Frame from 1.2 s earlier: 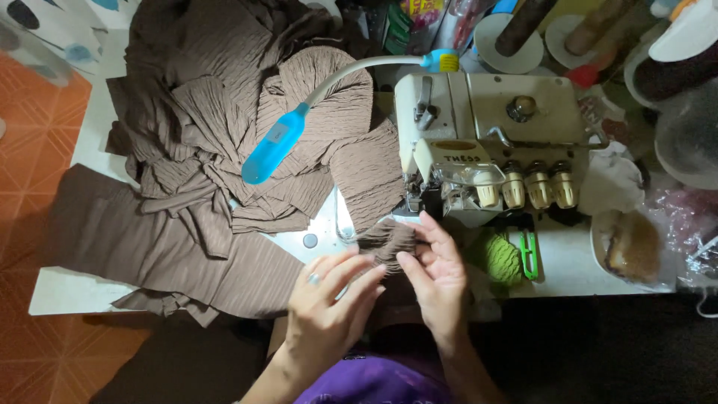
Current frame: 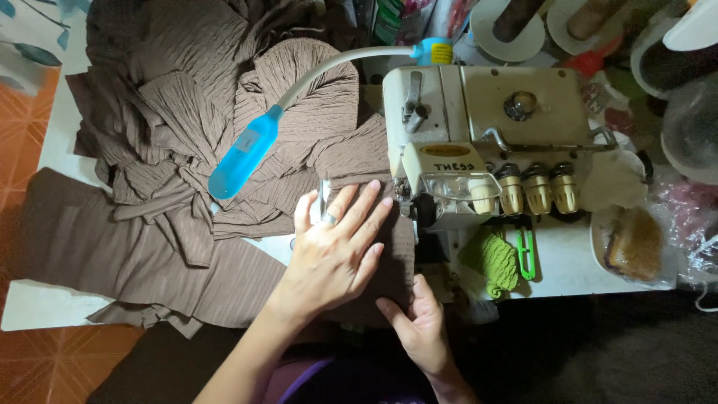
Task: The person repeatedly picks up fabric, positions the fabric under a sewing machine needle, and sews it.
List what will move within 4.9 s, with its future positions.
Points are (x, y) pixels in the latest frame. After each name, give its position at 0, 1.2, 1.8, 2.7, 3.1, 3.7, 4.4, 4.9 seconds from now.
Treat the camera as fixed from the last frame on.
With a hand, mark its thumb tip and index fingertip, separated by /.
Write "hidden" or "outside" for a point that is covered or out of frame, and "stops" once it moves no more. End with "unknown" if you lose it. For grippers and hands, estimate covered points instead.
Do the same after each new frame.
brown crinkled fabric piece: (376, 256) (371, 237) (358, 198) (358, 167) stops
brown crinkled fabric piece: (146, 258) (146, 258) (146, 258) (146, 258) (146, 258) (159, 263) (253, 336) (371, 266)
left hand: (381, 244)/(388, 197) (386, 264)/(384, 207) (372, 174)/(360, 121) (199, 218)/(197, 203) (186, 288)/(153, 274) (309, 318)/(287, 315) (378, 310)/(367, 322) (386, 203)/(373, 209)
right hand: (380, 300)/(385, 271) (385, 304)/(404, 274) (386, 264)/(395, 231) (389, 290)/(390, 259) (353, 318)/(342, 296) (358, 328)/(344, 312) outside/(358, 396) (375, 310)/(363, 294)

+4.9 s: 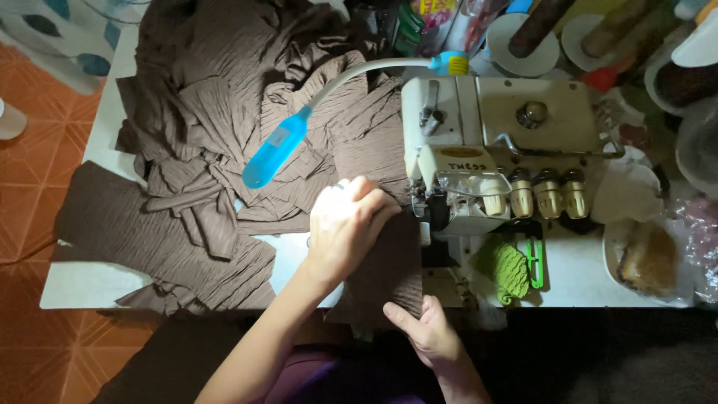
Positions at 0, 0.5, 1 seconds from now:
brown crinkled fabric piece: (381, 265) (382, 252) (384, 246)
left hand: (398, 202)/(386, 208) (406, 195)/(388, 193) (399, 220)/(399, 163)

